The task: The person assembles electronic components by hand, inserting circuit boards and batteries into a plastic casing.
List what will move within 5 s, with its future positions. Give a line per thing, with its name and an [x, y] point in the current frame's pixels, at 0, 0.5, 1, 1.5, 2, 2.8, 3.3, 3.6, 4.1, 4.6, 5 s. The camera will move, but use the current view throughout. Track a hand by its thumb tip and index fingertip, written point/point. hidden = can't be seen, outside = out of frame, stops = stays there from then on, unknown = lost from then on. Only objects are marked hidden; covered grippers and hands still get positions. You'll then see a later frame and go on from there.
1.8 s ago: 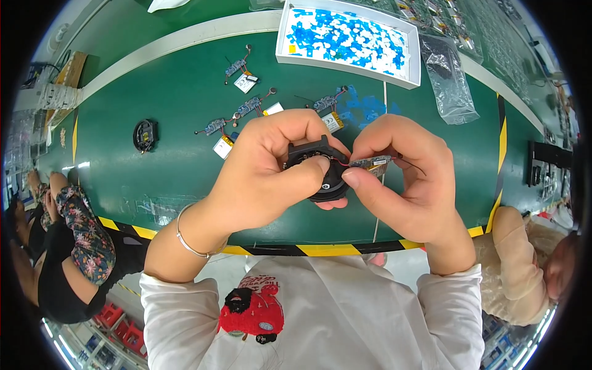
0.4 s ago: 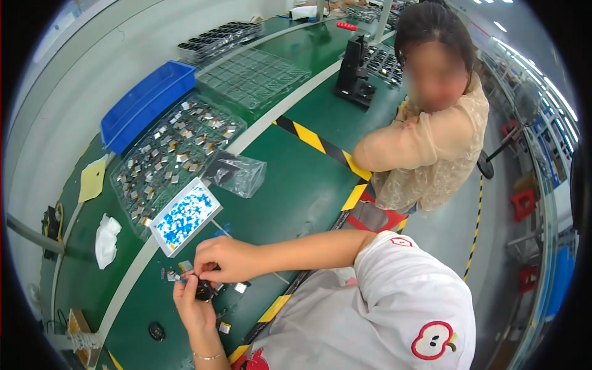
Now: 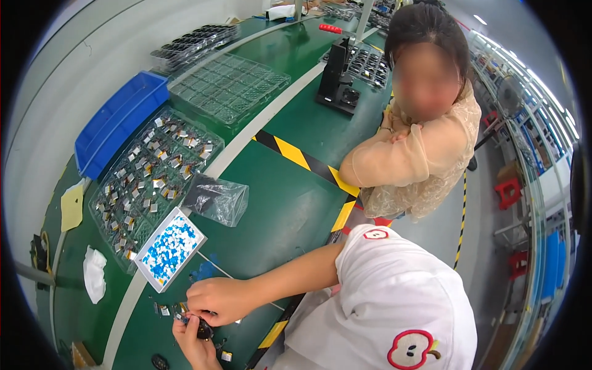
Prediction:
round black plastic casing: [203, 329] [200, 327] [203, 323] [199, 320] [204, 316] [201, 319] [198, 320] [227, 285] [284, 169] [244, 207] hidden
small circuit board with wired battery: [181, 317] [177, 316] [185, 312] [191, 299] [202, 293] [195, 300] [198, 295] [228, 257] [261, 144] hidden hidden
small circuit board with wired battery: [175, 339] [175, 339] [175, 339] [175, 339] [175, 339] [175, 339] [175, 339] [175, 339] [175, 339] [176, 326] [179, 342]
left hand: [190, 316]/[188, 313] [186, 313]/[184, 311] [193, 314]/[195, 312] [201, 310]/[200, 298] [214, 315]/[204, 294] [205, 311]/[204, 295] [210, 307]/[210, 299] [214, 317]/[197, 301] [183, 336]/[179, 335] [173, 330]/[174, 332] [180, 345]/[178, 339]
right hand: [205, 316]/[206, 313] [227, 272]/[224, 269] [210, 306]/[202, 300] [214, 298]/[206, 296] [217, 301]/[206, 301] [212, 300]/[201, 303] [212, 304]/[192, 294] [232, 260]/[225, 257] [268, 144]/[270, 136] [181, 319]/[175, 318] [198, 340]/[171, 332]

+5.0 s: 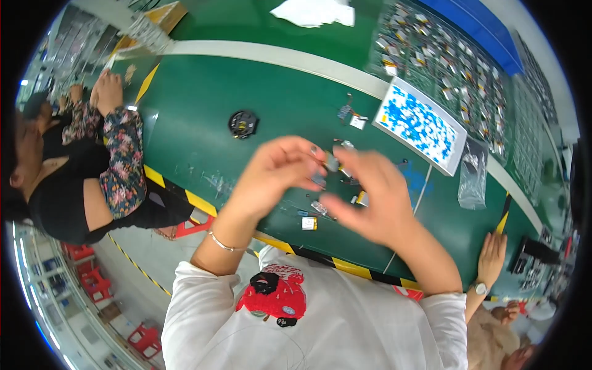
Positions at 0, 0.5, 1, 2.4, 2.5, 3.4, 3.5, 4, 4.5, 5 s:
round black plastic casing: [243, 124] [243, 124] [357, 165] [407, 196] stops
small circuit board with wired battery: [328, 165] [402, 207] [427, 209] [436, 201] [436, 202] [441, 204] [442, 206] [439, 207] [437, 209] [434, 209]
left hand: [314, 161]/[321, 154] [260, 134]/[240, 112] [363, 182]/[369, 146] [414, 194]/[423, 180] [415, 194]/[423, 180] [410, 195]/[422, 188] [409, 195]/[421, 189] [408, 195]/[421, 184] [406, 197]/[420, 186] [408, 200]/[421, 184]
right hand: [335, 187]/[343, 151] [408, 208]/[408, 204] [416, 208]/[431, 194] [423, 203]/[430, 188] [423, 204]/[430, 191] [428, 202]/[436, 199] [428, 204]/[436, 200] [426, 202]/[433, 200] stops

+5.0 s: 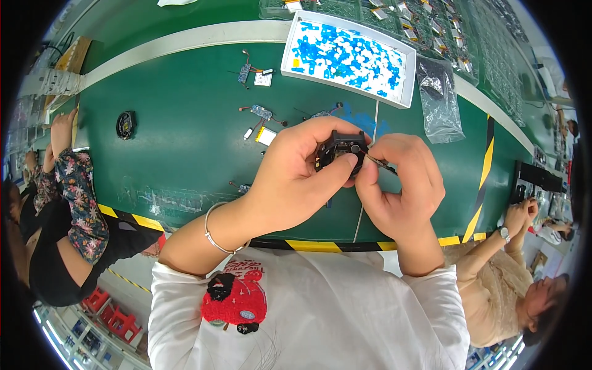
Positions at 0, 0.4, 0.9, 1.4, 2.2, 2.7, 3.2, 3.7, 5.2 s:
round black plastic casing: [341, 154] [335, 152] [335, 152] [331, 157] [330, 159] [333, 162] [335, 164] [340, 153] hidden
small circuit board with wired battery: [385, 166] [373, 164] [381, 153] [374, 153] [365, 148] [368, 153] [374, 148] [371, 123] hidden
left hand: [348, 159]/[362, 134] [349, 152]/[355, 140] [347, 138]/[355, 136] [336, 150]/[342, 147] [334, 151]/[341, 146] [337, 154]/[350, 146] [333, 148]/[349, 144] [335, 131]/[357, 132] [358, 237]/[380, 212]
right hand: [372, 158]/[376, 155] [369, 158]/[370, 154] [369, 154]/[373, 145] [361, 157]/[363, 146] [355, 157]/[357, 141] [361, 161]/[356, 145] [363, 159]/[358, 139] [385, 132]/[393, 120] [390, 254]/[392, 249]

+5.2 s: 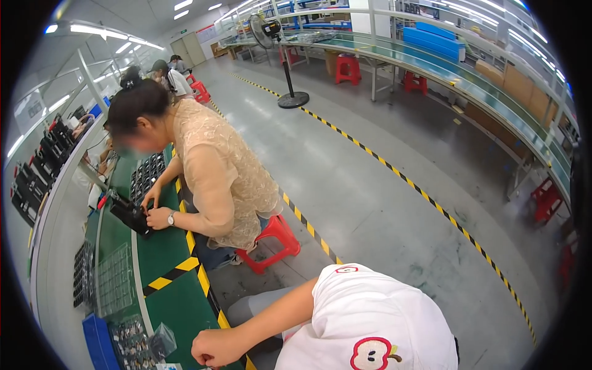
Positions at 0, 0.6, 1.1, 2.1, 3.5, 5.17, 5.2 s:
small circuit board with wired battery: hidden outside outside outside outside outside [187, 365]
left hand: outside/[210, 365] outside outside outside outside outside outside
right hand: [211, 360]/[209, 361] outside/[204, 369] outside [200, 356]/[197, 360] outside [189, 368]/outside [187, 365]/[192, 368]

